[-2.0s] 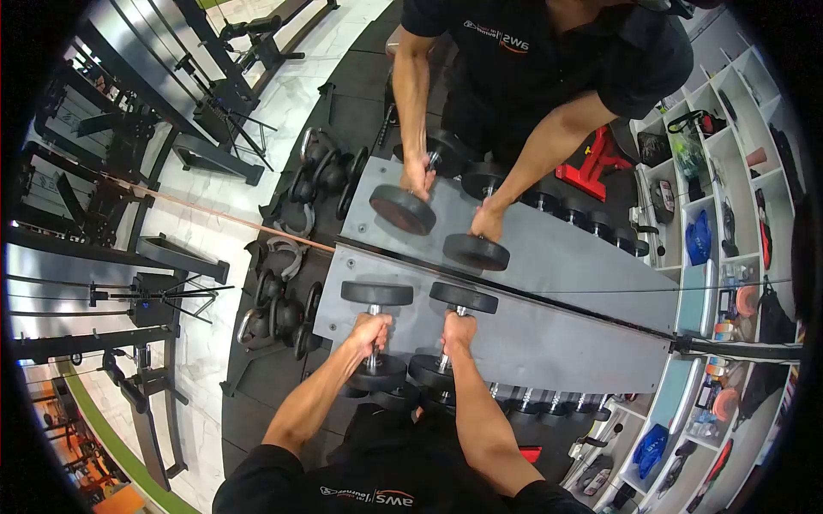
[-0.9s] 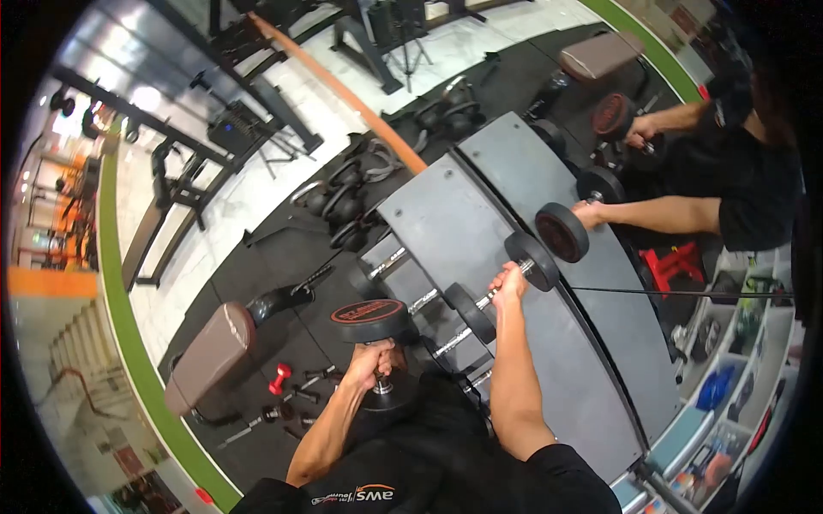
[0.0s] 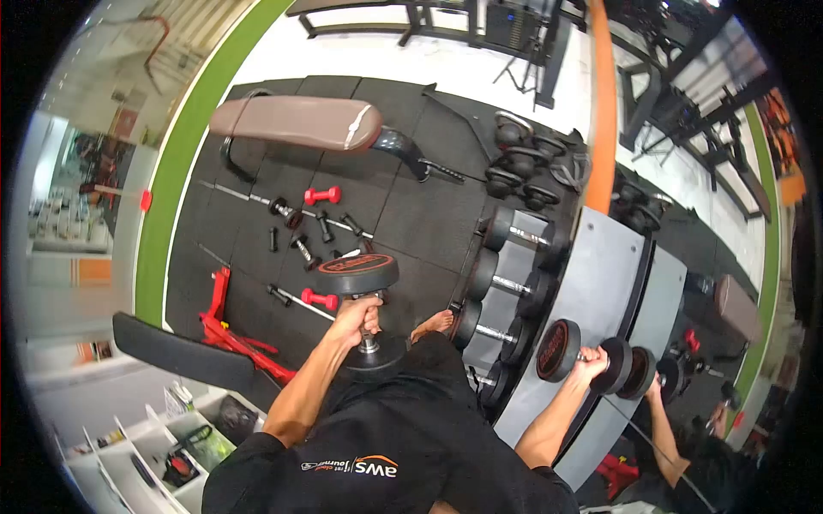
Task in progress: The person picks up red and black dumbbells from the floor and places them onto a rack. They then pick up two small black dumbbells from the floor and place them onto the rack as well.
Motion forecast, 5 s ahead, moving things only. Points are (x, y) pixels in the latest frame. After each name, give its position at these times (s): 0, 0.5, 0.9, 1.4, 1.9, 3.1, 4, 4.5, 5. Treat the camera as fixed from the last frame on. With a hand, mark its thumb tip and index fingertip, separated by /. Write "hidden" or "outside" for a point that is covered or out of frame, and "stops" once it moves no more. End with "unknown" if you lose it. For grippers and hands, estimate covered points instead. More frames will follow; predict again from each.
black 7.5 kg dumbbell with red lettering: (365, 312) (283, 352) (252, 374) (243, 408) (248, 405) (220, 366) (173, 327) (170, 312) (186, 331)
black 7.5 kg dumbbell with red lettering: (585, 359) (545, 364) (468, 340) (376, 339) (356, 313) (288, 240) (244, 268) (234, 256) (247, 274)
left hand: (379, 299)/(372, 307) (287, 334)/(282, 344) (254, 358)/(250, 367) (242, 394)/(241, 398) (246, 393)/(248, 400) (223, 362)/(223, 364) (175, 323)/(176, 321) (172, 308)/(172, 308) (188, 326)/(189, 325)
right hand: (602, 346)/(597, 361) (559, 347)/(557, 363) (464, 319)/(465, 329) (366, 346)/(379, 326) (346, 319)/(353, 302) (287, 249)/(288, 239) (242, 269)/(244, 272) (233, 260)/(236, 257) (246, 280)/(251, 271)

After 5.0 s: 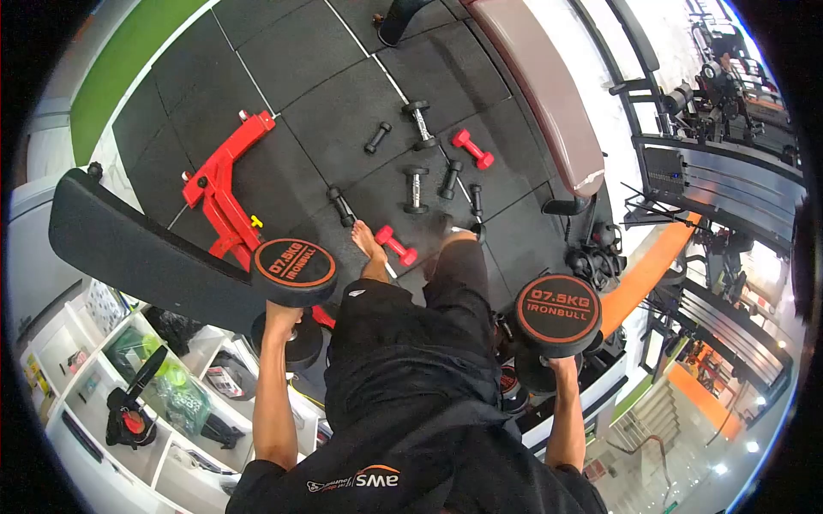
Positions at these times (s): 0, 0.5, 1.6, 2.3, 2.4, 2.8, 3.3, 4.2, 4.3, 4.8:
black 7.5 kg dumbbell with red lettering: (292, 301) (371, 265) (443, 276) (405, 223) (401, 211) (381, 187) stops
black 7.5 kg dumbbell with red lettering: (550, 339) (554, 304) (505, 231) stops
left hand: (302, 295)/(301, 290) (382, 267)/(375, 254) (458, 276)/(450, 269) (408, 218)/(408, 220) (403, 202)/(403, 205) (384, 177)/(383, 181) (377, 178)/(377, 181) (451, 242)/(434, 225) (477, 258)/(452, 241) (483, 286)/(451, 255)
right hand: (539, 339)/(540, 326) (545, 305)/(547, 291) (501, 223)/(502, 226) (500, 225)/(505, 220) (500, 225)/(506, 220) (502, 231)/(505, 225) (501, 230)/(503, 226) (509, 243)/(520, 238) (512, 252)/(522, 247) (518, 279)/(526, 265)

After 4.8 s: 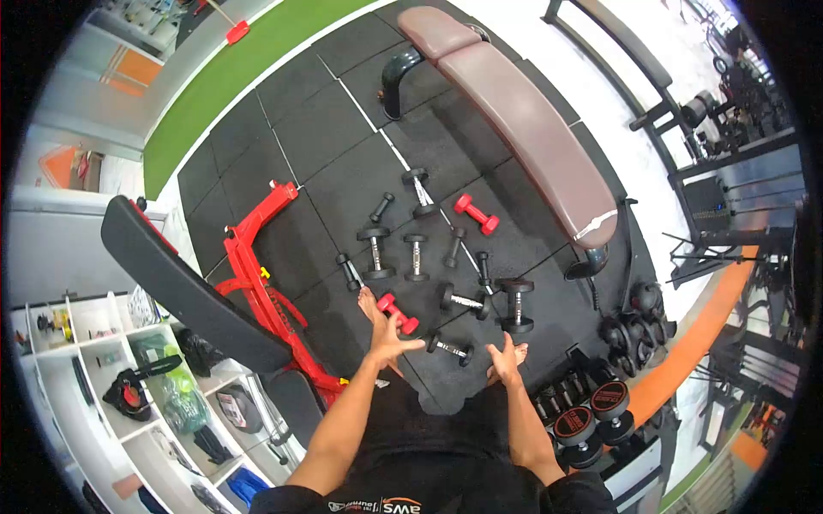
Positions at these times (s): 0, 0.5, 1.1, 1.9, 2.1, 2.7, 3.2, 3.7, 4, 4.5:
left hand: (421, 345)/(397, 312) (404, 348)/(381, 319) (362, 349)/(340, 316) (304, 331)/(297, 290) (321, 342)/(317, 298) (312, 365)/(303, 317) (286, 321)/(288, 280) (294, 326)/(295, 273) (307, 325)/(303, 273) (365, 312)/(352, 270)
right hand: (486, 346)/(505, 331) (473, 344)/(498, 317) (430, 336)/(454, 306) (390, 352)/(428, 324) (411, 373)/(453, 354) (415, 384)/(453, 368) (381, 368)/(425, 359) (385, 357)/(431, 338) (390, 359)/(438, 335) (413, 323)/(452, 303)

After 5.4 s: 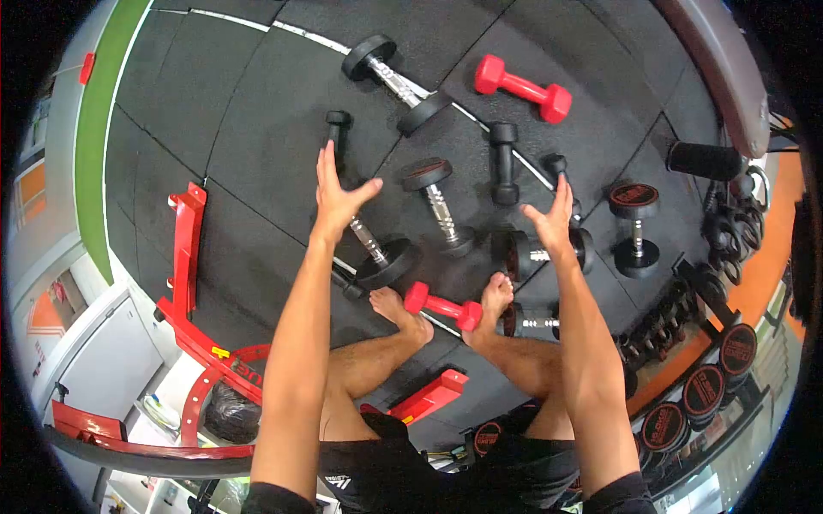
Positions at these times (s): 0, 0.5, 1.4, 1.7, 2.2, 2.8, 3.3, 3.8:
small black dumbbell: (336, 139) (336, 139) (330, 140) (329, 139) (326, 139) (376, 149) (448, 213) (440, 296)
small black dumbbell: (563, 185) (563, 185) (561, 187) (562, 187) (554, 194) (524, 202) (503, 225) (508, 309)
left hand: (379, 184)/(329, 141) (351, 131)/(324, 125) (337, 129)/(329, 130) (337, 128)/(324, 129) (333, 128)/(323, 127) (391, 150)/(391, 144) (462, 211)/(460, 208) (457, 264)/(452, 287)
right hand: (523, 209)/(564, 174) (522, 196)/(565, 174) (541, 180)/(571, 169) (548, 179)/(571, 170) (544, 169)/(556, 183) (517, 175)/(517, 191) (489, 200)/(490, 213) (484, 277)/(496, 311)

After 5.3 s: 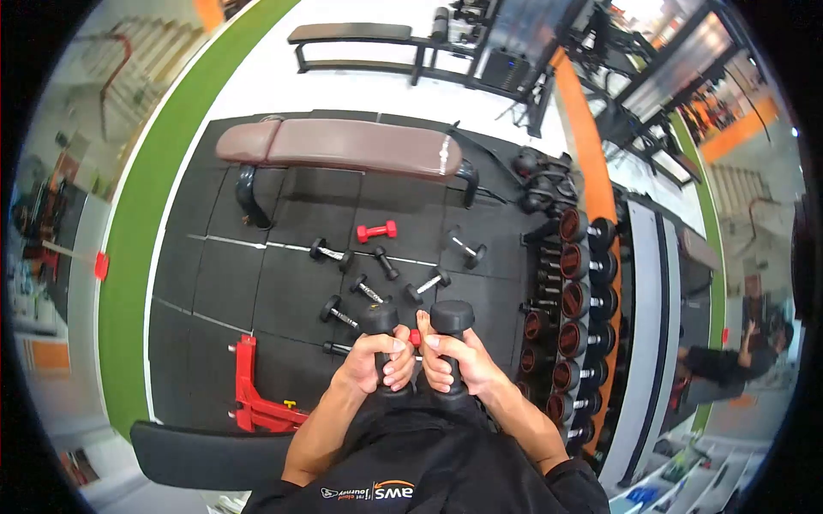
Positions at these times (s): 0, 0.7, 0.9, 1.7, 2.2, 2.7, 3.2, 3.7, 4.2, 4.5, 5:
small black dumbbell: (386, 352) (513, 397) (565, 394) (663, 403) (688, 387) (697, 386) (690, 414) (677, 461) (664, 473) (664, 470) (656, 467)
small black dumbbell: (450, 353) (547, 417) (587, 413) (664, 422) (685, 408) (694, 407) (683, 434) (667, 476) (655, 486) (656, 483) (652, 481)
left hand: (396, 342)/(386, 355) (532, 392)/(522, 399) (582, 387)/(572, 396) (667, 406)/(664, 410) (690, 394)/(688, 396) (698, 395)/(696, 395) (689, 423)/(686, 424) (675, 469)/(672, 469) (662, 479)/(659, 481) (662, 476)/(659, 478) (654, 474)/(653, 475)
right hand: (430, 338)/(431, 347) (547, 394)/(538, 402) (589, 392)/(580, 399) (670, 408)/(665, 411) (690, 396)/(687, 391) (699, 397)/(696, 395) (689, 425)/(686, 424) (674, 468)/(672, 466) (662, 478)/(658, 480) (662, 475)/(658, 478) (657, 473)/(654, 474)

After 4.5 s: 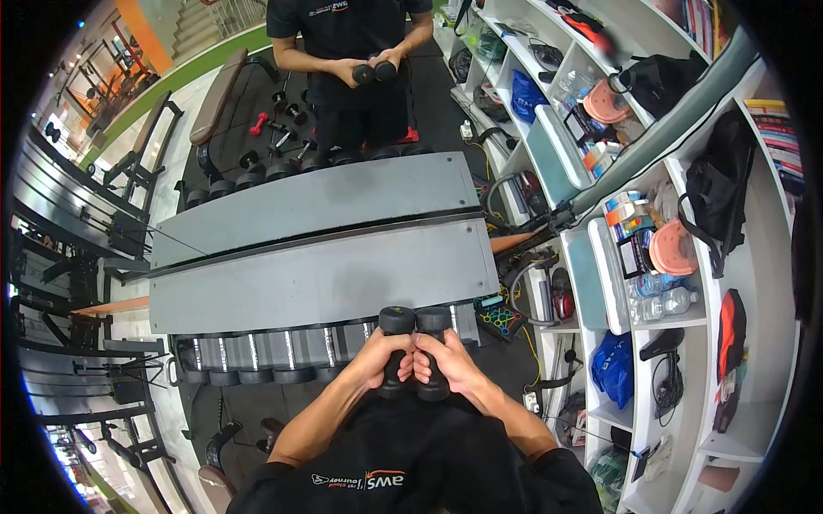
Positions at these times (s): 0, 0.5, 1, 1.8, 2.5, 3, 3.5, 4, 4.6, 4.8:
small black dumbbell: (395, 352) (408, 314) (425, 291) (441, 263) (443, 256) stops
small black dumbbell: (432, 352) (441, 315) (451, 291) (458, 263) (460, 253) stops
left hand: (414, 346)/(417, 355) (426, 308)/(428, 314) (435, 292)/(439, 288) (451, 261)/(443, 254) (452, 251)/(438, 255) (452, 250)/(435, 252) (451, 262)/(431, 260) (454, 285)/(431, 260) stops
right hand: (415, 335)/(418, 352) (427, 298)/(427, 310) (443, 275)/(442, 282) (452, 250)/(458, 252) (455, 245)/(460, 241) (456, 249)/(465, 240) (454, 267)/(465, 242) (459, 282)/(468, 247) stops

